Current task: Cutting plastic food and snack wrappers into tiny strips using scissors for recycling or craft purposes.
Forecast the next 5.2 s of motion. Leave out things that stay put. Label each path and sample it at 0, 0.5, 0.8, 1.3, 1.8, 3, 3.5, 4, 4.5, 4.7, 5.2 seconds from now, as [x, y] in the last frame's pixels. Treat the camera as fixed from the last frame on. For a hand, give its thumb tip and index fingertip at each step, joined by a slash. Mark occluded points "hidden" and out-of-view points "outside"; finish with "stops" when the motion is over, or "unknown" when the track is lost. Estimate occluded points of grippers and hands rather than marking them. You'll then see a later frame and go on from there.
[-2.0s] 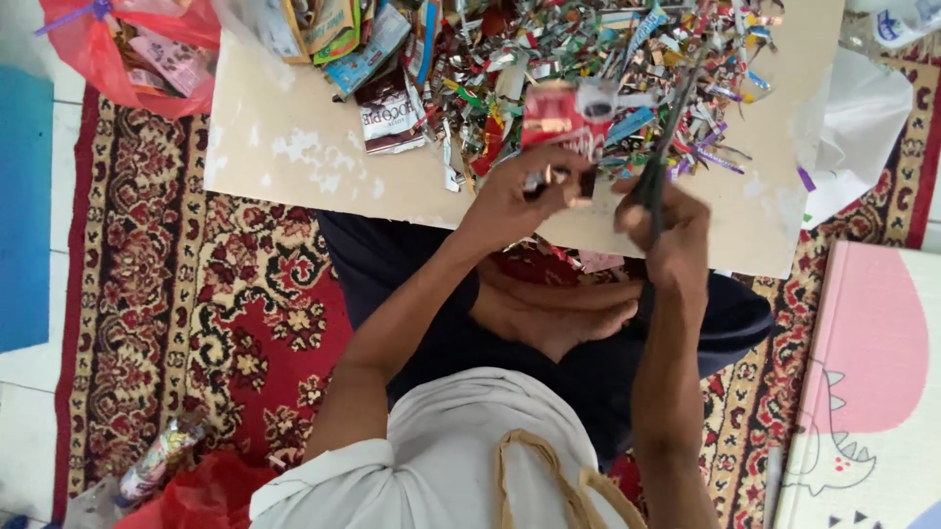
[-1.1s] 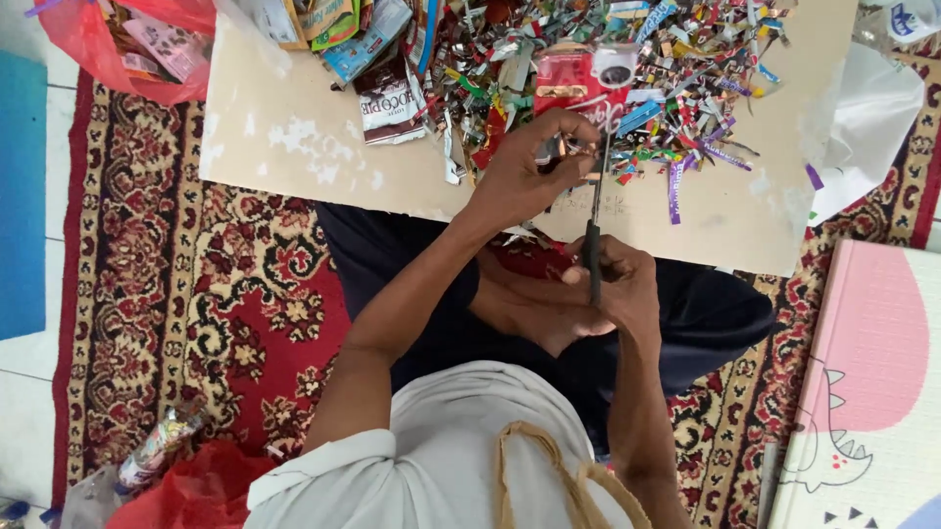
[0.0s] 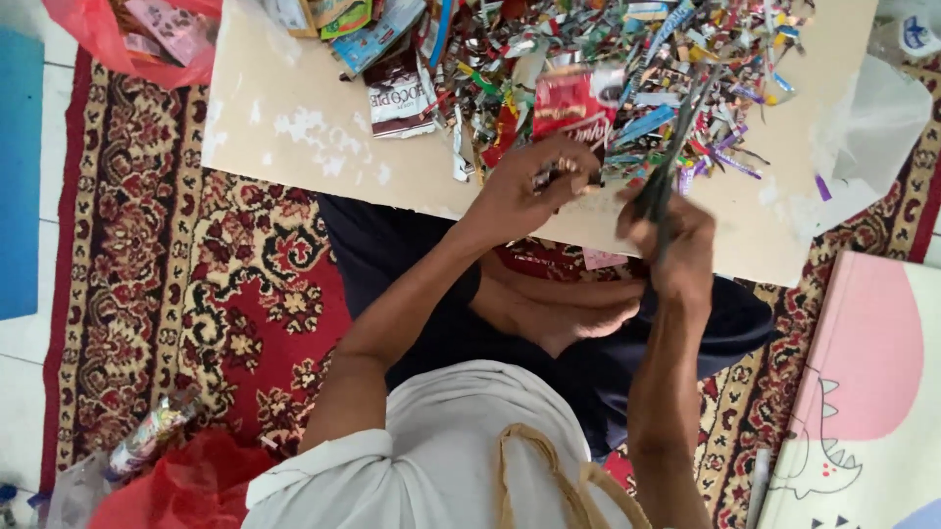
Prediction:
black-handled scissors: [666, 165] [595, 222] [597, 223] [600, 222] [605, 212] [592, 225] [593, 227] [598, 226] [606, 215] [617, 207] [613, 179]
red coffee sachet wrapper: [573, 115] [584, 103] [590, 102] [596, 110] [598, 118] [582, 103] [587, 107] [591, 115] [598, 125] [604, 138] [589, 112]
left hand: [583, 172]/[595, 157] [592, 164]/[598, 136] [589, 165]/[595, 128] [593, 176]/[602, 138] [592, 183]/[605, 145] [590, 174]/[593, 116] [580, 172]/[589, 123] [589, 183]/[599, 133] [589, 192]/[606, 147] [597, 202]/[615, 160] [585, 179]/[598, 136]
right hand: [624, 217]/[621, 192] [564, 278]/[572, 259] [566, 274]/[573, 259] [565, 266]/[573, 265] [565, 261]/[581, 264] [559, 281]/[566, 259] [560, 279]/[567, 264] [563, 275]/[571, 270] [567, 259]/[576, 261] [574, 251]/[584, 242] [569, 231]/[580, 219]

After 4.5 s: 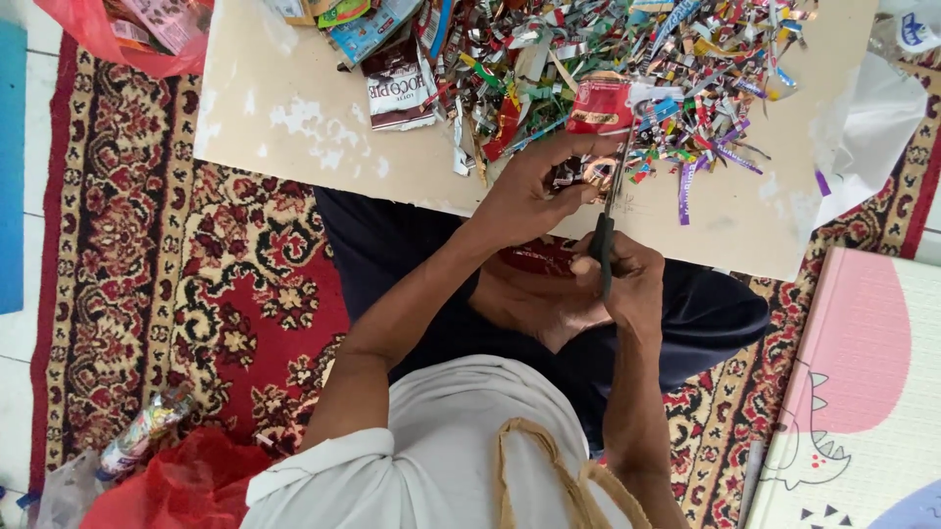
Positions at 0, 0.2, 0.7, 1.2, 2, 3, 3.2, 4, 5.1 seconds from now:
black-handled scissors: [607, 212] [619, 203] [616, 175] [640, 148] [590, 236] [581, 253] [586, 247] [592, 232] [608, 209]
red coffee sachet wrapper: [603, 121] [608, 134] [594, 107] [600, 119] [572, 96] [578, 110] [582, 116] [592, 128] [603, 133]
left hand: [592, 188]/[611, 142] [600, 198]/[620, 156] [589, 175]/[603, 131] [588, 180]/[608, 147] [577, 163]/[578, 118] [575, 179]/[582, 134] [580, 185]/[588, 139] [590, 193]/[600, 147] [594, 189]/[607, 155]
right hand: [568, 255]/[578, 258] [576, 248]/[585, 239] [572, 227]/[582, 215] [601, 184]/[607, 194] [560, 296]/[562, 273] [550, 308]/[573, 266] [564, 299]/[576, 273] [556, 281]/[570, 276] [567, 255]/[574, 251]

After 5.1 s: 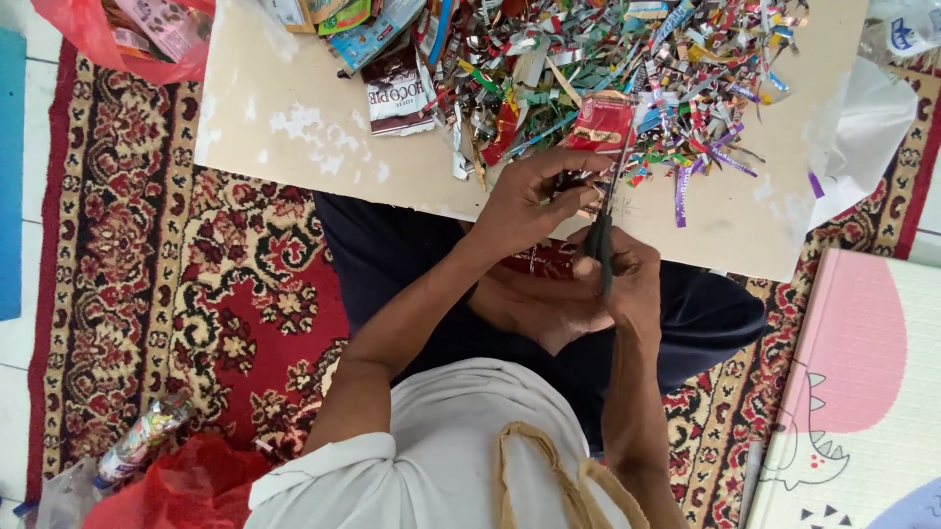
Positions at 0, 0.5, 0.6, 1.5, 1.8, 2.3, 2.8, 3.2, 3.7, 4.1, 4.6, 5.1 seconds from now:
black-handled scissors: [606, 210] [627, 165] [638, 159] [585, 219] [587, 221] [592, 218] [598, 210] [603, 206] [674, 144] [594, 206] [585, 219] [592, 217]
red coffee sachet wrapper: [600, 135] [601, 141] [595, 148] [575, 93] [581, 94] [593, 111] [599, 127] [602, 130] [601, 160] [565, 91] [576, 94] [598, 100]
left hand: [592, 190]/[605, 157] [590, 195]/[604, 164] [584, 203]/[594, 174] [574, 161]/[575, 105] [577, 160]/[580, 119] [584, 175]/[595, 138] [590, 187]/[602, 150] [587, 193]/[600, 150] [586, 213]/[605, 174] [563, 160]/[560, 101] [570, 161]/[570, 105] [583, 167]/[592, 124]
right hand: [565, 257]/[572, 253] [585, 208]/[600, 221] [619, 181]/[621, 188] [555, 272]/[564, 256] [557, 278]/[565, 256] [559, 266]/[569, 256] [567, 255]/[571, 241] [565, 252]/[571, 240] [635, 182]/[623, 194] [564, 259]/[567, 237] [556, 269]/[565, 260] [562, 266]/[566, 254]

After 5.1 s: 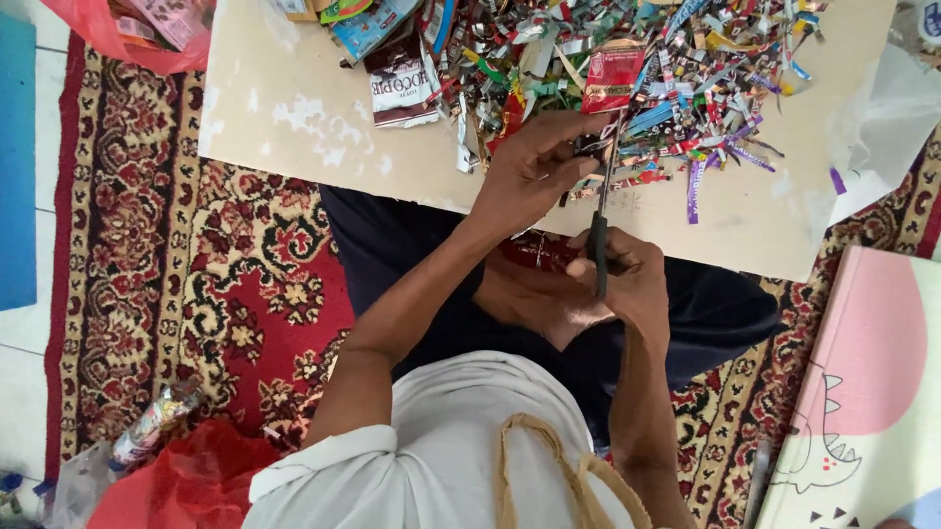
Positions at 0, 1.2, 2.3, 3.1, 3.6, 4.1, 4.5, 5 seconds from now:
black-handled scissors: [601, 212] [605, 212] [619, 199] [668, 155] [611, 196] [617, 193] [636, 181] [616, 186]
red coffee sachet wrapper: [609, 90] [604, 63] [652, 81] [625, 67] [643, 63] [652, 78] [662, 105] [614, 53]
left hand: [592, 160]/[602, 115] [588, 144]/[600, 94] [610, 160]/[626, 119] [601, 144]/[621, 96] [608, 139]/[613, 73] [615, 156]/[630, 104] [619, 171]/[643, 130] [590, 122]/[601, 74]
right hand: [569, 262]/[573, 249] [568, 270]/[578, 243] [581, 243]/[585, 236] [612, 203]/[610, 203] [571, 244]/[581, 230] [576, 241]/[582, 229] [587, 227]/[594, 219] [568, 242]/[580, 226]

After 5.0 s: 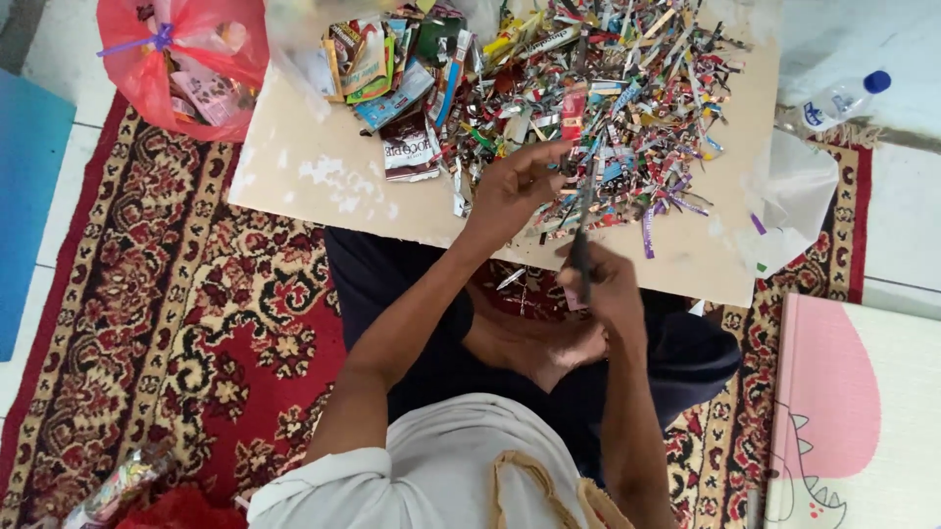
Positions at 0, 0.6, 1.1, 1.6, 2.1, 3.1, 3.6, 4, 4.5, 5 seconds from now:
black-handled scissors: [582, 228] [572, 242] [575, 241] [577, 240] [577, 238] [595, 191] [593, 208] [589, 207] [641, 174] [610, 225]
red coffee sachet wrapper: [572, 125] [583, 133] [586, 135] [583, 141] [585, 147] [586, 184] [586, 192] [580, 201] hidden hidden
left hand: [558, 175]/[564, 140] [555, 183]/[552, 141] [560, 188]/[558, 151] [565, 195]/[561, 148] [566, 188]/[564, 146] [563, 205]/[568, 187] [566, 216]/[570, 190] [562, 223]/[566, 203] [539, 225]/[551, 223] [559, 195]/[563, 136]
right hand: [547, 273]/[556, 263] [546, 288]/[551, 275] [549, 289]/[552, 273] [549, 279]/[553, 274] [548, 276]/[552, 274] [564, 236]/[567, 243] [558, 246]/[564, 265] [556, 233]/[571, 277] [625, 199]/[602, 219] [651, 271]/[579, 258]

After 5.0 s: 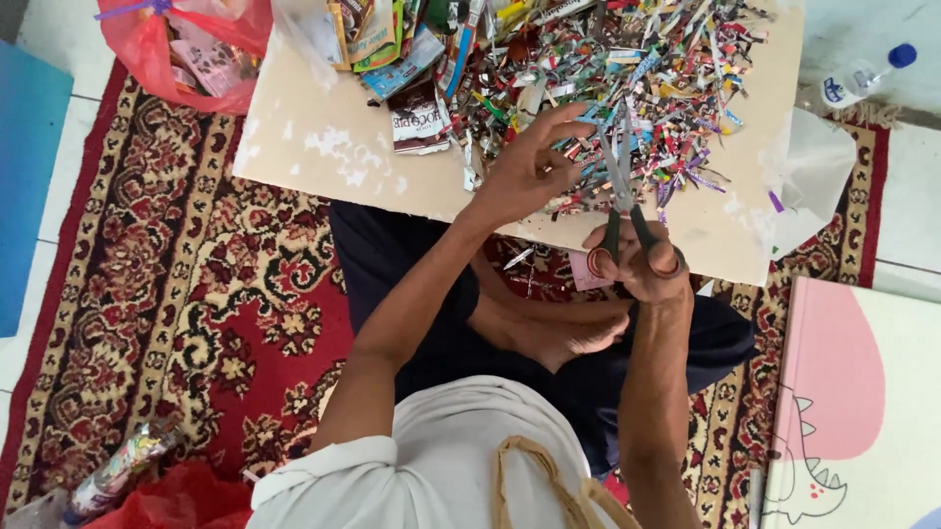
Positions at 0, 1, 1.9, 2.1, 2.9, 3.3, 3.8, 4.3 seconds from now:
black-handled scissors: [623, 203] [664, 217] [589, 173] [581, 157] [583, 156] [598, 166] [597, 185] [610, 166]
long narrow blue wrapper: [465, 49] [465, 49] [465, 49] [466, 45] [488, 68] [490, 69] [490, 69] hidden
bunch of green and yellow wrappers: [445, 13] [445, 13] [445, 13] [448, 1] [442, 14] [440, 23] [440, 19] [494, 56]
left hand: [573, 171]/[579, 108] [553, 286]/[564, 280] [462, 81]/[470, 67] [494, 66]/[472, 20] [457, 55]/[461, 40] [459, 73]/[459, 64] [507, 97]/[493, 38] [515, 108]/[522, 105]
right hand: [666, 249]/[590, 237] [644, 245]/[616, 249] [556, 205]/[568, 191] [548, 190]/[558, 178] [548, 193]/[556, 179] [560, 198]/[564, 193] [568, 219]/[576, 197] [568, 193]/[584, 179]

